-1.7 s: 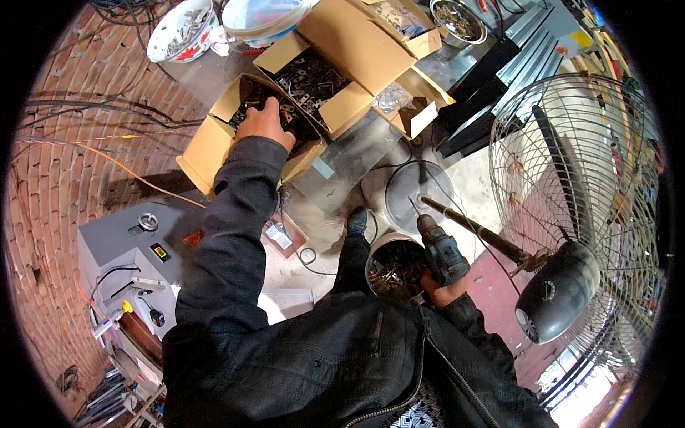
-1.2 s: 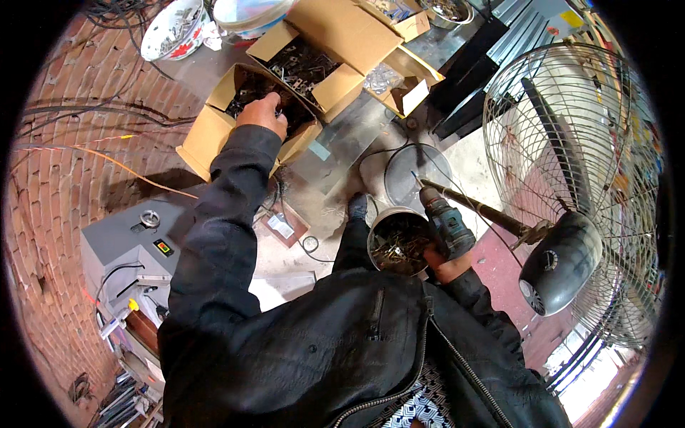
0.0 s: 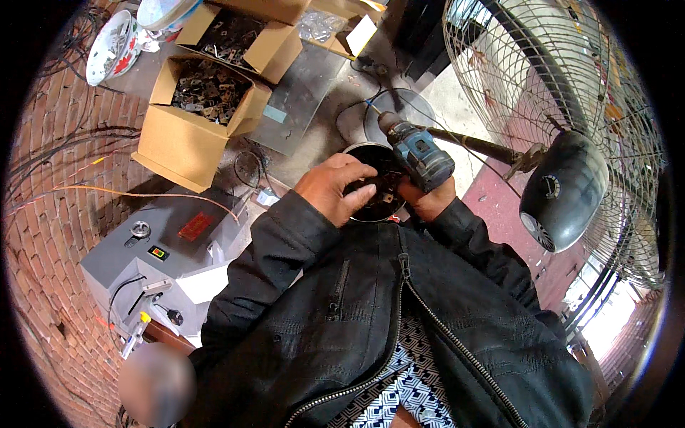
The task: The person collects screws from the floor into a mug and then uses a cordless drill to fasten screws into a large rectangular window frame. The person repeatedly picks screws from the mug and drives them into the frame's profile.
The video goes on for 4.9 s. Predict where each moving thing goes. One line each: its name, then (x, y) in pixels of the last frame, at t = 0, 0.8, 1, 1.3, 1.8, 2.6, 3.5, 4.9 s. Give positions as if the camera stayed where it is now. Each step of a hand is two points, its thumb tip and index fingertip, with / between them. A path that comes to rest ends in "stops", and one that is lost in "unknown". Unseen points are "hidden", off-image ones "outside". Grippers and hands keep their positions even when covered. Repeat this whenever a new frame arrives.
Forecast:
blue cordless drill: (417, 153) (424, 164) (427, 168) (430, 172) (434, 177) (437, 178) (438, 176) (445, 175)
white metal mug of screws and clips: (375, 182) (375, 191) (379, 192) (382, 192) (385, 196) (390, 194) (389, 195) (397, 191)
left hand: (369, 187)/(371, 171) (247, 35)/(232, 24) (249, 41)/(239, 23) (248, 44)/(242, 28) (242, 44)/(237, 33) (242, 45)/(236, 35) (250, 46)/(247, 30) (221, 26)/(221, 25)
right hand: (402, 185)/(398, 165) (408, 190)/(407, 170) (411, 192)/(411, 173) (414, 195)/(414, 177) (419, 196)/(419, 181) (422, 198)/(422, 178) (427, 191)/(418, 162) (432, 197)/(428, 171)

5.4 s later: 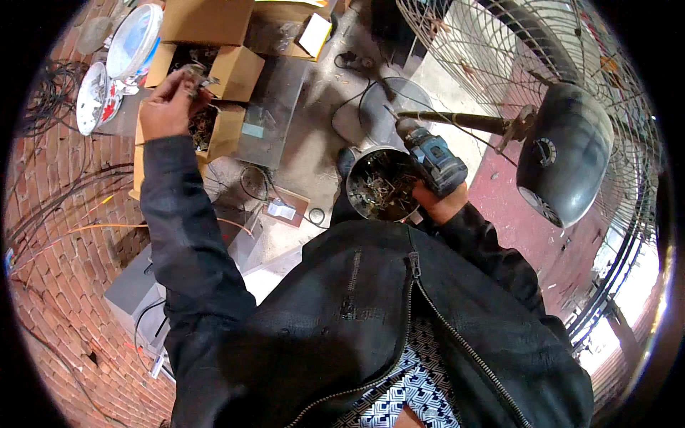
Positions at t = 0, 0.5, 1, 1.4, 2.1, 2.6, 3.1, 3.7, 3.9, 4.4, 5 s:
blue cordless drill: (432, 157) (438, 164) (450, 191) (464, 194) (539, 266) (536, 269) (524, 295) (499, 340) (491, 350) (485, 370) (480, 378)
white metal mug of screws and clips: (383, 185) (397, 189) (415, 200) (441, 210) (536, 259) (540, 255) (535, 280) (509, 330) (502, 341) (495, 361) (489, 370)
small metal connector clip: (201, 79) (394, 180) hidden hidden hidden hidden hidden hidden hidden hidden hidden
left hand: (190, 76)/(193, 69) (399, 182)/(397, 170) (422, 194)/(428, 185) (425, 214)/(426, 200) (523, 250)/(529, 249) (531, 249)/(531, 249) (532, 270)/(532, 272) (515, 339)/(516, 338) (508, 348)/(508, 345) (500, 366)/(500, 365) (496, 377)/(498, 376)
right hand: (421, 186)/(419, 171) (424, 190)/(421, 171) (431, 212)/(433, 192) (457, 215)/(459, 197) (532, 271)/(536, 265) (534, 269)/(529, 269) (527, 289)/(525, 291) (504, 336)/(499, 336) (498, 345)/(494, 346) (491, 366)/(487, 365) (484, 375)/(482, 375)

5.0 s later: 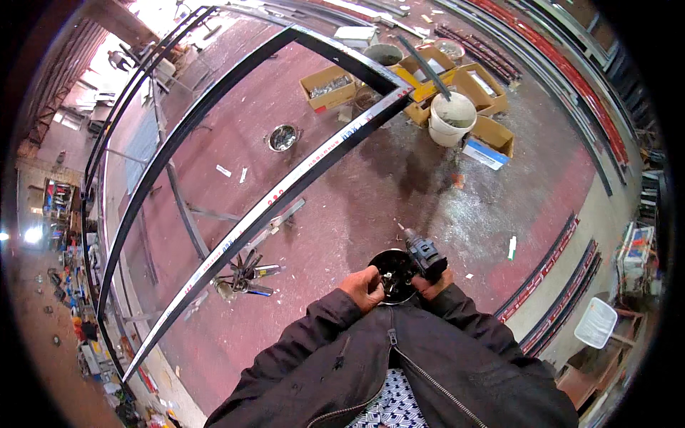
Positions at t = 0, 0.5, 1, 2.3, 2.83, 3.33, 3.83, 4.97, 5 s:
blue cordless drill: (425, 256) (440, 231) (438, 226) (380, 194) (356, 174) (344, 166) (343, 168) (335, 141) (336, 140)
white metal mug of screws and clips: (393, 276) (406, 242) (405, 227) (366, 193) (338, 177) (328, 174) (324, 176) (316, 144) (316, 143)
small metal connector clip: hidden hidden (379, 216) (342, 188) (328, 159) (339, 154) hidden (303, 126) (302, 125)
left hand: (381, 287)/(375, 284) (388, 236)/(383, 231) (377, 223)/(372, 221) (340, 186)/(339, 185) (329, 162)/(327, 160) (333, 160)/(332, 156) (336, 147)/(338, 140) (301, 124)/(307, 125) (300, 123)/(306, 125)
right hand: (412, 279)/(416, 267) (420, 246)/(429, 228) (421, 236)/(427, 235) (375, 198)/(380, 196) (347, 181)/(351, 176) (337, 173)/(340, 172) (335, 179)/(341, 174) (325, 148)/(328, 146) (325, 147)/(327, 146)

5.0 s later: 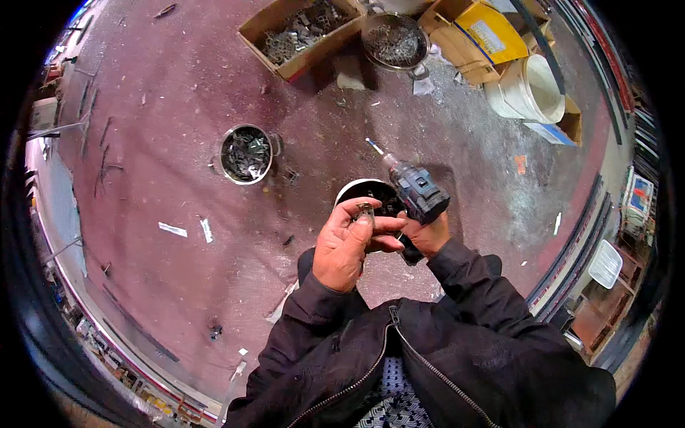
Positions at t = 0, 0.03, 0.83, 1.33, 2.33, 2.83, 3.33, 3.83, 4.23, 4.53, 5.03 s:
blue cordless drill: (417, 190) (421, 191) (461, 236) (594, 150) hidden (652, 276) (606, 358) (541, 383) (515, 397) (503, 397) (504, 387)
white metal mug of screws and clips: (369, 200) (370, 199) (349, 309) (455, 284) hidden hidden hidden hidden hidden hidden hidden
small metal connector clip: (366, 212) (366, 213) (264, 355) (209, 359) hidden hidden hidden hidden hidden hidden hidden
left hand: (364, 216)/(372, 200) (363, 217)/(372, 201) (271, 358)/(287, 343) (176, 420)/(190, 401) unknown
right hand: (401, 214)/(401, 203) (402, 215)/(401, 204) (418, 305)/(427, 254) (534, 280)/(540, 190) unknown

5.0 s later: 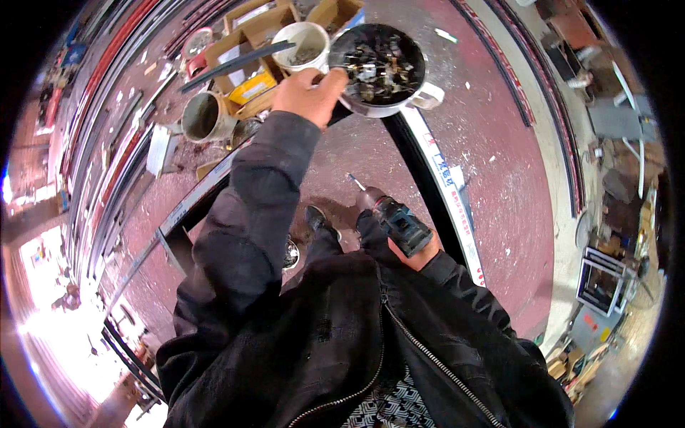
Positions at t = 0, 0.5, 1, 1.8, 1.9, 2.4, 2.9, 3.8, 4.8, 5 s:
blue cordless drill: (398, 223) (396, 216) (321, 202) (269, 210) (269, 208) (275, 197) stops
small metal connector clip: (271, 160) (265, 195) (207, 255) (177, 253) (179, 250) (184, 240) (194, 236) (184, 227) (178, 228) (178, 226)
left hand: (340, 73)/(327, 95) (271, 202)/(275, 200) (208, 259)/(208, 250) (175, 255)/(179, 248) (176, 253)/(181, 249) (187, 243)/(187, 245) (196, 240)/(192, 237) (186, 227)/(187, 229) (180, 233)/(180, 232) (179, 231)/(180, 230)
right hand: (387, 245)/(391, 224) (382, 236)/(385, 227) (309, 197)/(311, 190) (270, 178)/(267, 178) (270, 177)/(267, 177) (274, 164)/(269, 163) stops

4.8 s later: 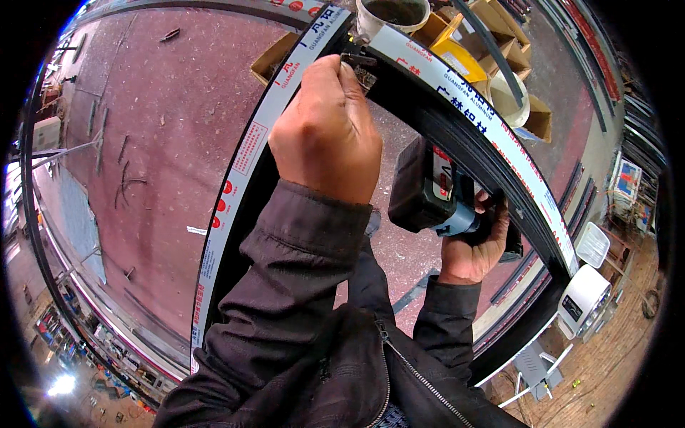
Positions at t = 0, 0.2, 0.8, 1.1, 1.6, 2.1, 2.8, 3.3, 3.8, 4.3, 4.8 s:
small metal connector clip: (359, 60) (360, 56) (356, 53) (357, 52) (355, 52) (357, 55) (350, 51) (361, 49) (361, 68) (355, 86) (333, 131)
left hand: (350, 68)/(343, 64) (349, 65)/(343, 61) (347, 60)/(340, 61) (346, 60)/(339, 60) (343, 61)/(337, 65) (347, 61)/(342, 65) (345, 60)/(339, 66) (367, 63)/(361, 53) (365, 79)/(358, 64) (363, 102)/(338, 73) (345, 134)/(326, 98)

